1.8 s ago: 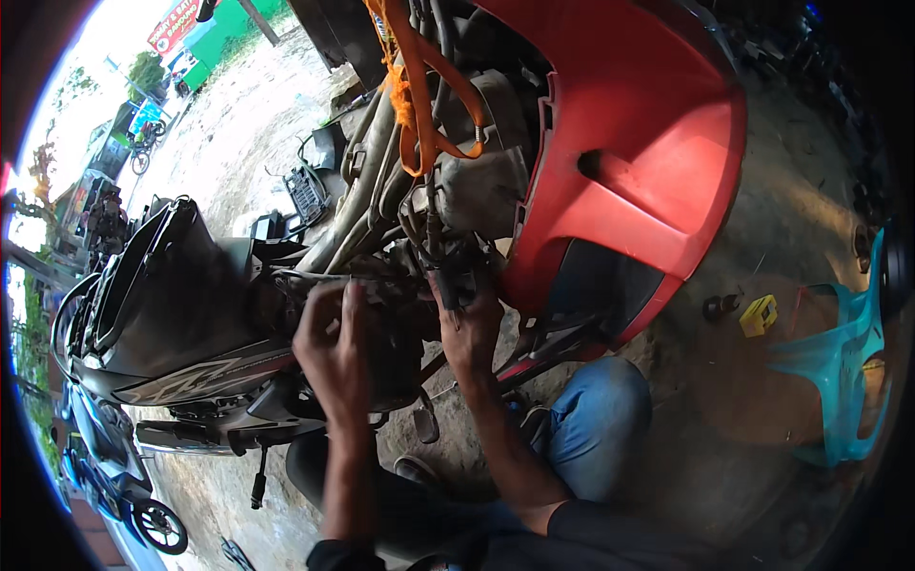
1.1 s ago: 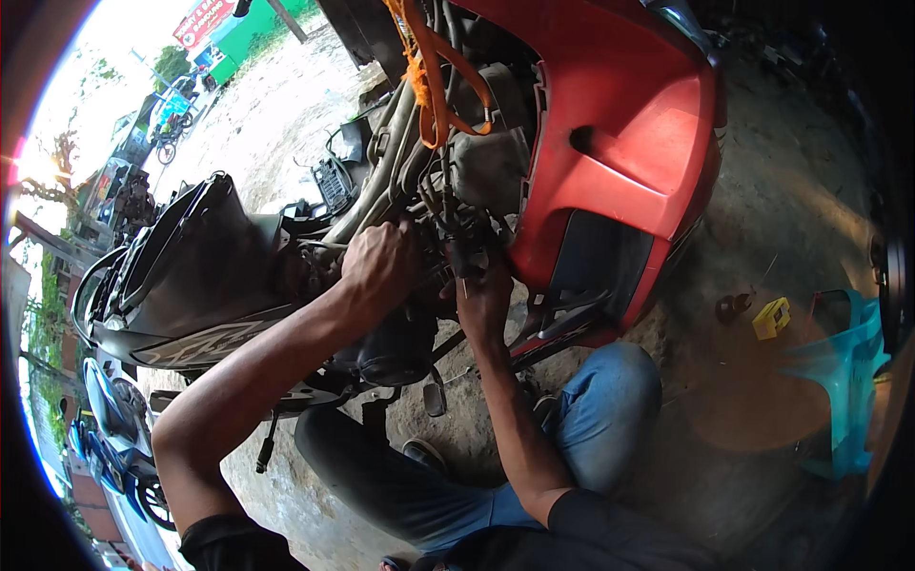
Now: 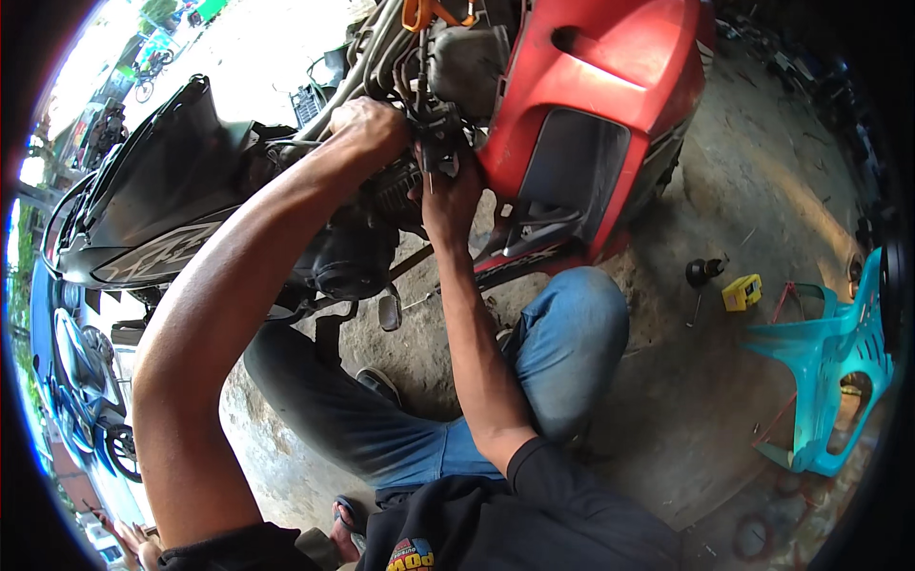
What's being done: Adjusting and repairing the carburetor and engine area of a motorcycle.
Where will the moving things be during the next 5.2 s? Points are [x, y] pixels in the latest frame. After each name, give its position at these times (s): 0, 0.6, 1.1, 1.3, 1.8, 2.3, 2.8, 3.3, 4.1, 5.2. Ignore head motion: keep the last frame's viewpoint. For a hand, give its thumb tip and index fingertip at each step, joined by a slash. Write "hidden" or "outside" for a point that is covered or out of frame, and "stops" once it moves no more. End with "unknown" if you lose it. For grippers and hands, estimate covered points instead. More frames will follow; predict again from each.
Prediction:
left hand: [404, 137]/[382, 139] [390, 135]/[381, 134] [431, 146]/[391, 132] [412, 151]/[393, 134] [407, 135]/[396, 131] [402, 149]/[391, 137] [404, 139]/[391, 133] [399, 146]/[390, 135] [399, 144]/[390, 136] [442, 307]/[429, 295]
right hand: [425, 149]/[438, 133] [418, 151]/[445, 129] [427, 149]/[451, 134] [434, 150]/[451, 137] [423, 157]/[462, 143] [421, 154]/[459, 134] [422, 153]/[454, 133] [411, 153]/[457, 139] [421, 151]/[458, 130] [433, 160]/[464, 133]

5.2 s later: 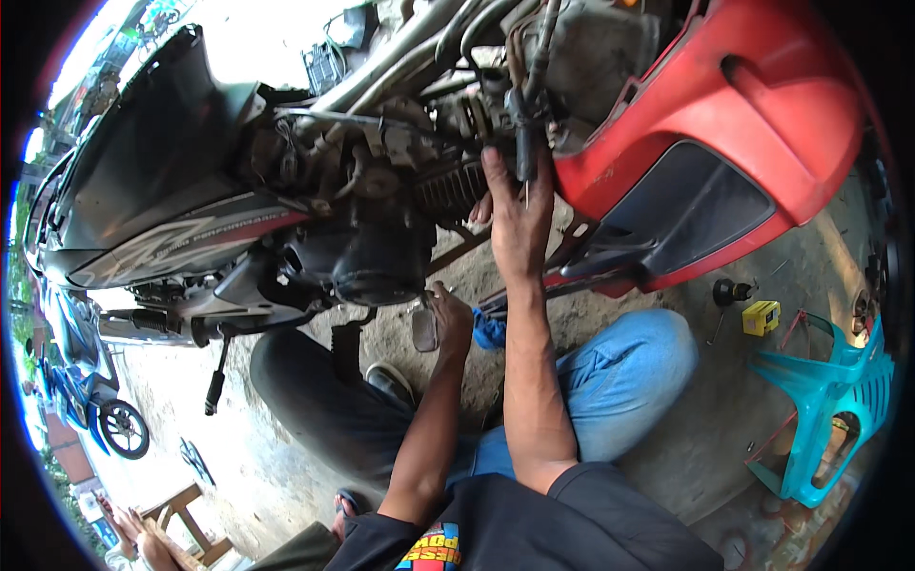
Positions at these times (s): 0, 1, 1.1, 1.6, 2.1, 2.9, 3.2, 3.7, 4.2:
metal carburetor: [512, 126] [505, 122] [495, 121] [525, 128] [520, 132] [501, 131] [500, 128] [498, 130] [493, 132]
metal socket wrench: hidden [289, 298] [220, 160] [366, 5] [383, 0] hidden hidden hidden hidden
left hand: [464, 302]/[450, 287] [284, 290]/[305, 294] [210, 115]/[247, 138] outside outside outside/[411, 5] [381, 31]/[392, 39] [383, 35]/[391, 40] [368, 29]/[379, 37]
right hand: [499, 155]/[533, 123] [486, 145]/[519, 128] [493, 144]/[521, 132] [501, 146]/[520, 134] [493, 153]/[538, 133] [468, 154]/[526, 124] [467, 153]/[525, 122] [467, 156]/[526, 125] [462, 161]/[518, 127]

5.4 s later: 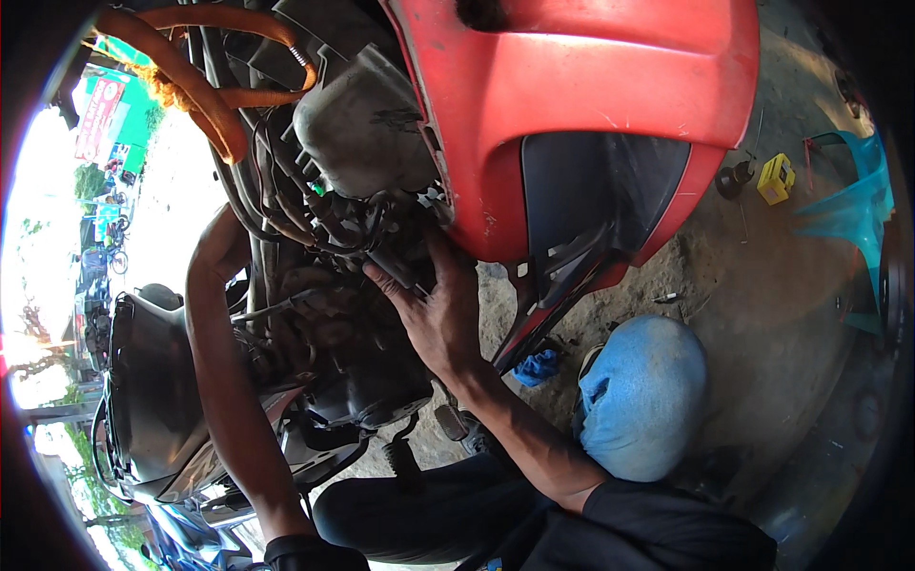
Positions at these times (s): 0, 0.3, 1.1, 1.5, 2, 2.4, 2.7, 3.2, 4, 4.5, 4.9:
left hand: [250, 192]/[272, 194] [253, 203]/[268, 211] [286, 207]/[301, 211] [261, 204]/[273, 205] [261, 211]/[276, 208] [252, 210]/[264, 207] [251, 210]/[264, 203] [248, 206]/[263, 200] [248, 213]/[262, 207] [252, 212]/[257, 210] [282, 207]/[294, 206]
right hand: [373, 270]/[406, 211] [372, 270]/[405, 224] [377, 260]/[408, 219] [371, 262]/[398, 215] [359, 264]/[408, 212] [360, 262]/[404, 214] [362, 263]/[405, 215] [384, 321]/[395, 299] [380, 297]/[346, 289] [369, 283]/[330, 302] [392, 286]/[349, 293]

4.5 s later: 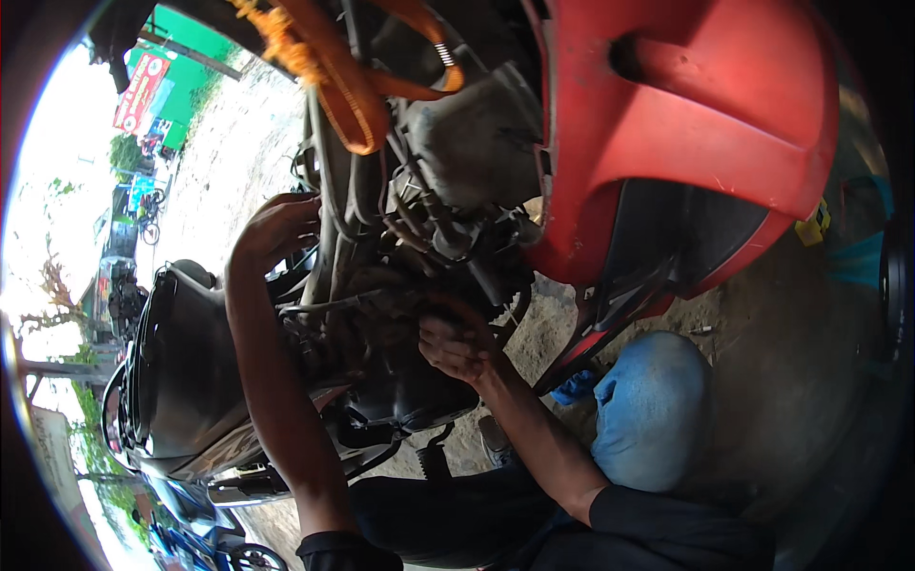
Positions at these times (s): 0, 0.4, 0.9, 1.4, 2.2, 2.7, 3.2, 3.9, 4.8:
left hand: [315, 200]/[318, 199] [344, 198]/[356, 200] [331, 210]/[343, 199] [322, 211]/[331, 196] [315, 203]/[323, 194] [324, 195]/[334, 192] [320, 196]/[329, 190] stops
right hand: [433, 287]/[390, 301] [454, 292]/[411, 294] [447, 287]/[403, 292] [443, 293]/[401, 296] [446, 291]/[405, 295] [440, 290]/[399, 296] [434, 283]/[388, 290] [446, 292]/[403, 293] [436, 281]/[390, 289]

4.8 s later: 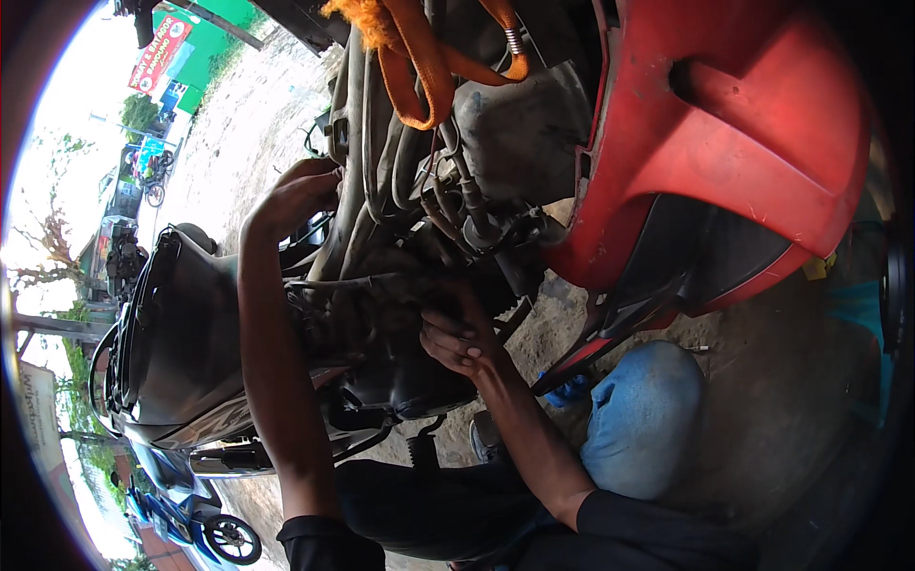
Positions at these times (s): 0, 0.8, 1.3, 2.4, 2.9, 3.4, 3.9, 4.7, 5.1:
metal carburetor: [502, 237] [502, 237] [502, 237] [502, 237] [502, 237] [502, 237] [508, 236] [486, 231] [484, 227]
left hand: [329, 170]/[338, 166] [340, 176]/[357, 181] [357, 182]/[368, 184] [337, 178]/[347, 170] [337, 178]/[350, 178] [362, 185]/[373, 183] [369, 185]/[382, 182] [368, 188]/[375, 186] [351, 182]/[357, 177]
right hand: [443, 272]/[397, 275] [452, 279]/[411, 283] [455, 281]/[409, 284] [451, 278]/[406, 283] [453, 279]/[410, 285] [457, 284]/[432, 290] [505, 278]/[529, 262] [496, 251]/[504, 230] [492, 253]/[497, 233]

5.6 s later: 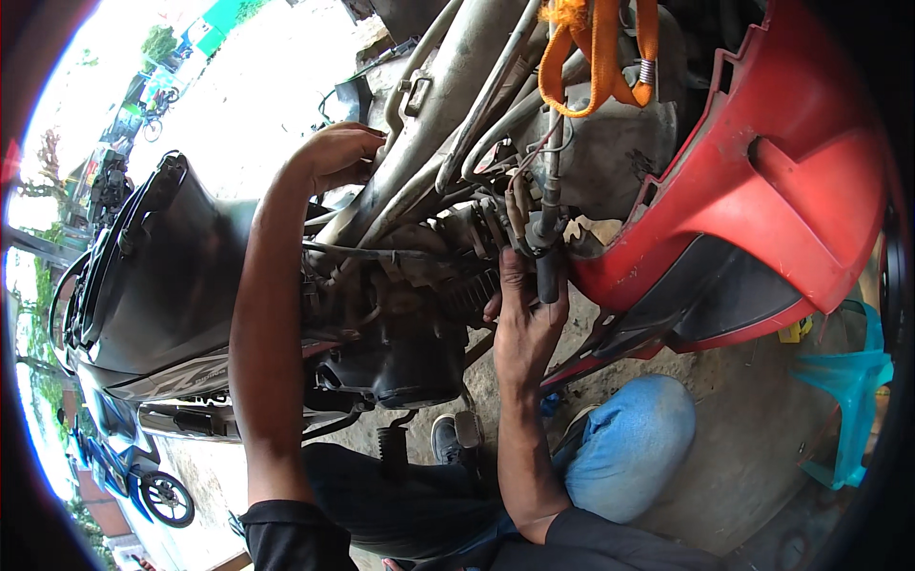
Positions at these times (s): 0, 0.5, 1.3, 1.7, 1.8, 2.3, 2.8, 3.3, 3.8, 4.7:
left hand: [384, 139]/[387, 141] [393, 152]/[397, 159] [385, 140]/[388, 148] [389, 144]/[395, 146] [386, 143]/[392, 142] [385, 135]/[383, 147] [388, 148]/[391, 155] [378, 135]/[382, 133] [387, 136]/[390, 145] [384, 132]/[391, 133]
right hand: [509, 255]/[540, 231] [518, 256]/[515, 242] [518, 250]/[525, 243] [520, 254]/[517, 244] [519, 255]/[517, 244] [517, 253]/[521, 244] [521, 254]/[522, 243] [518, 253]/[519, 241] [516, 251]/[525, 245] [516, 255]/[531, 239]

